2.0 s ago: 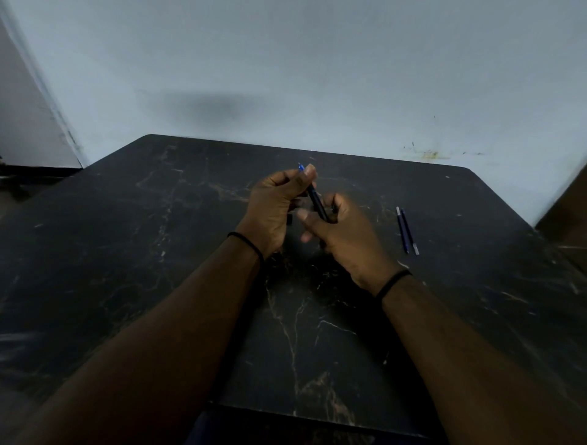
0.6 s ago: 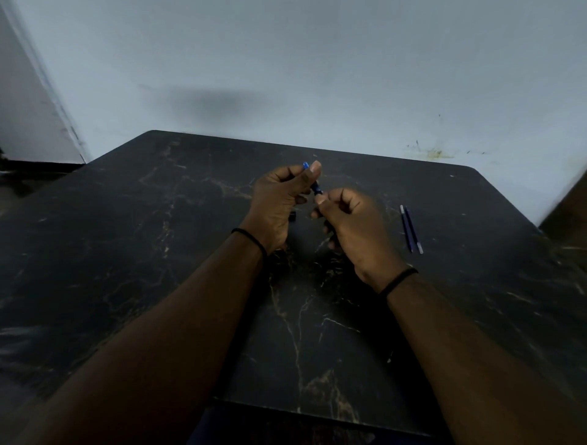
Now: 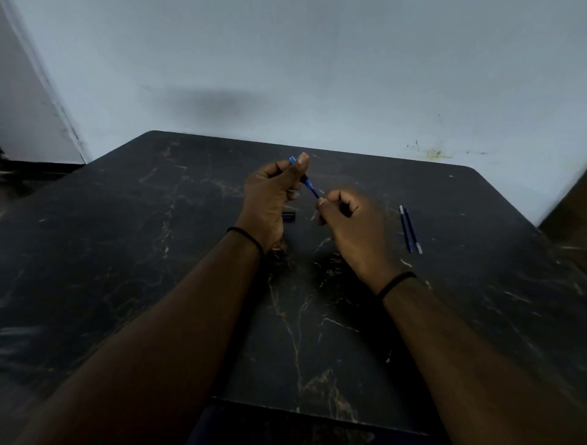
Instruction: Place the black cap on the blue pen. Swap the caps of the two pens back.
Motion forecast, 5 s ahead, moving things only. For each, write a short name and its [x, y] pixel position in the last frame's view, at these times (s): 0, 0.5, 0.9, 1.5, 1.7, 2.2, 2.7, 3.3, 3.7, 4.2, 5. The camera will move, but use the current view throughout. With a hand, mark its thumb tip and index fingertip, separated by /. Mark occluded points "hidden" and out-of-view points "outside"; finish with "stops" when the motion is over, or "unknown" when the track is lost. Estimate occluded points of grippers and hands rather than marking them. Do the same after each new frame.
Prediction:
black pen barrel: [330, 222] [338, 223] [345, 224] [355, 225] [354, 212] [352, 196] [358, 198] [369, 204] stops
black pen grip with blue tip: [301, 173] hidden hidden hidden [342, 240] stops
blue ink refill: [316, 194] [350, 172] [351, 174] [383, 159] [393, 157] [433, 177] [416, 209] [421, 210] [417, 216] [417, 221] [417, 221]
blue ink refill: [405, 229] [405, 229] [405, 229] [405, 229] [405, 229] [405, 229] [405, 229] [405, 229] [405, 229] [405, 229] [408, 216]
left hand: [303, 162]/[302, 173] [316, 188]/[298, 215] [306, 212]/[299, 217] [354, 223]/[357, 214] [348, 219]/[350, 217] [349, 214]/[339, 220] [356, 216]/[352, 217] [366, 224]/[360, 225] stops
right hand: [323, 200]/[319, 211] [348, 182]/[344, 191] [347, 181]/[345, 190] [372, 166]/[373, 169] [383, 163]/[383, 164] [430, 180]/[426, 191] [411, 210]/[420, 224] [410, 210]/[419, 222] [415, 210]/[426, 222] [425, 205]/[431, 215] [402, 217]/[412, 227]

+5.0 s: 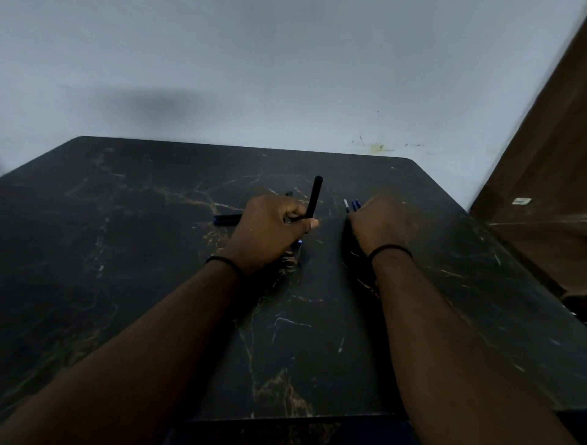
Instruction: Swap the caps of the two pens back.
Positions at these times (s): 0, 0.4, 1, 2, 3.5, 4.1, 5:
black pen barrel: [313, 199] [302, 191] [279, 183] [294, 195] [257, 167] [268, 181] [278, 184]
black pen grip with blue tip: [292, 237] [292, 237] [292, 237] [292, 237] [281, 241] [321, 163] [332, 164]
blue ink refill: [348, 209] [329, 187] [303, 184] [342, 149] [255, 131] [290, 159] [305, 172]
left hand: [314, 218]/[311, 218] [304, 211]/[299, 213] [282, 200]/[272, 207] [287, 204]/[284, 204] [262, 183]/[258, 173] [262, 191]/[263, 182] [262, 189]/[272, 175]
right hand: [350, 210]/[360, 218] [328, 199]/[337, 218] [317, 186]/[308, 170] [327, 162]/[320, 171] [271, 230]/[289, 230] [333, 159]/[333, 159] [344, 163]/[342, 162]

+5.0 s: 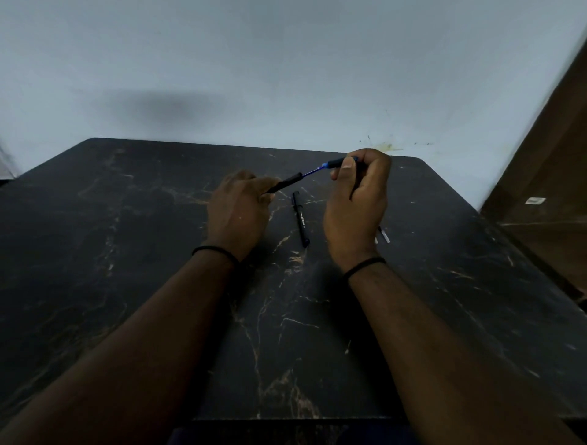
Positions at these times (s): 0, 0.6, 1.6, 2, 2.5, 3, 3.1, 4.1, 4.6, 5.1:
black pen barrel: [284, 184] [289, 188] [289, 191] [282, 191] [275, 190] [275, 191] [275, 191] [294, 199] stops
black pen grip with blue tip: [338, 163] [323, 175] [327, 178] [321, 181] [314, 184] [314, 186] [310, 188] [327, 175] stops
left hand: [269, 189]/[278, 175] [274, 193]/[285, 181] [284, 196]/[288, 194] [277, 193]/[282, 188] [269, 192]/[273, 185] [268, 192]/[273, 186] [269, 192]/[273, 187] [293, 203]/[297, 209] [293, 203]/[294, 214] [289, 199]/[291, 212]
right hand: [351, 162]/[349, 161] [336, 168]/[337, 173] [327, 172]/[328, 162] [321, 170]/[328, 166] [309, 182]/[316, 170] [312, 183]/[315, 183] [313, 176]/[322, 195] [332, 162]/[318, 164] [328, 167]/[318, 165] [326, 169]/[315, 169]

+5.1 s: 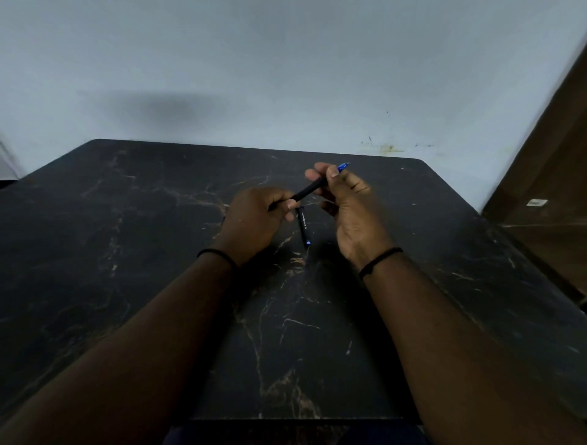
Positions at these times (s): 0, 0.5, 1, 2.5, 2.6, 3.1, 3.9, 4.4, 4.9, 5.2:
black pen barrel: [295, 198] [303, 190] [312, 189] [294, 214] [292, 216] [291, 219] [293, 217] [296, 216] [309, 208] [309, 208]
black pen grip with blue tip: [329, 176] [340, 173] [349, 154] [270, 197] [265, 200] [265, 204] [269, 204] [273, 202] [285, 195] [285, 198]
black pen cap: hidden hidden hidden [234, 186] [236, 187] [241, 186] [246, 186] [237, 182] [254, 187] [259, 191]
left hand: [291, 201]/[293, 213] [293, 195]/[290, 202] [286, 175]/[276, 190] [228, 174]/[240, 182] [224, 174]/[238, 181] [226, 176]/[242, 181] [231, 177]/[248, 180] [223, 169]/[230, 171] [254, 193]/[263, 186] [261, 195]/[268, 189]
right hand: [327, 171]/[317, 170] [331, 168]/[329, 177] [323, 169]/[315, 172] [278, 208]/[288, 226] [274, 212]/[284, 228] [273, 214]/[283, 230] [275, 213]/[286, 231] [278, 212]/[289, 227] [296, 203]/[298, 211] [295, 206]/[299, 214]

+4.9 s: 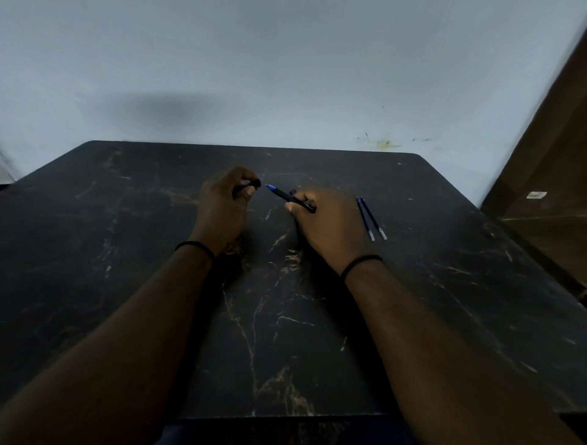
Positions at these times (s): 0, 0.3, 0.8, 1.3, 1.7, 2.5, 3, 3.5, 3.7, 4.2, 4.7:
black pen barrel: [304, 205] [304, 205] [298, 207] [295, 207] [293, 208] [287, 211] [285, 204] [320, 198] [317, 209] [307, 223] [307, 225]
black pen cap: [248, 185] [253, 189] [252, 188] [258, 192] [256, 194] [255, 194] [254, 187] [309, 174] [312, 195] [304, 198] [304, 200]
left hand: [248, 191]/[257, 183] [255, 193]/[262, 187] [256, 183]/[259, 177] [251, 191]/[255, 184] [249, 176]/[250, 184] [242, 187]/[254, 178] [244, 181]/[255, 174] [252, 178]/[253, 176] [260, 182]/[262, 183] [262, 183]/[265, 185] [274, 193]/[276, 196]
right hand: [290, 200]/[293, 208] [289, 203]/[293, 212] [284, 210]/[287, 213] [283, 208]/[284, 208] [285, 211]/[279, 205] [293, 204]/[276, 204] [291, 196]/[278, 203] [318, 191]/[324, 205] [319, 203]/[327, 224] [309, 205]/[321, 223] [316, 187]/[320, 212]

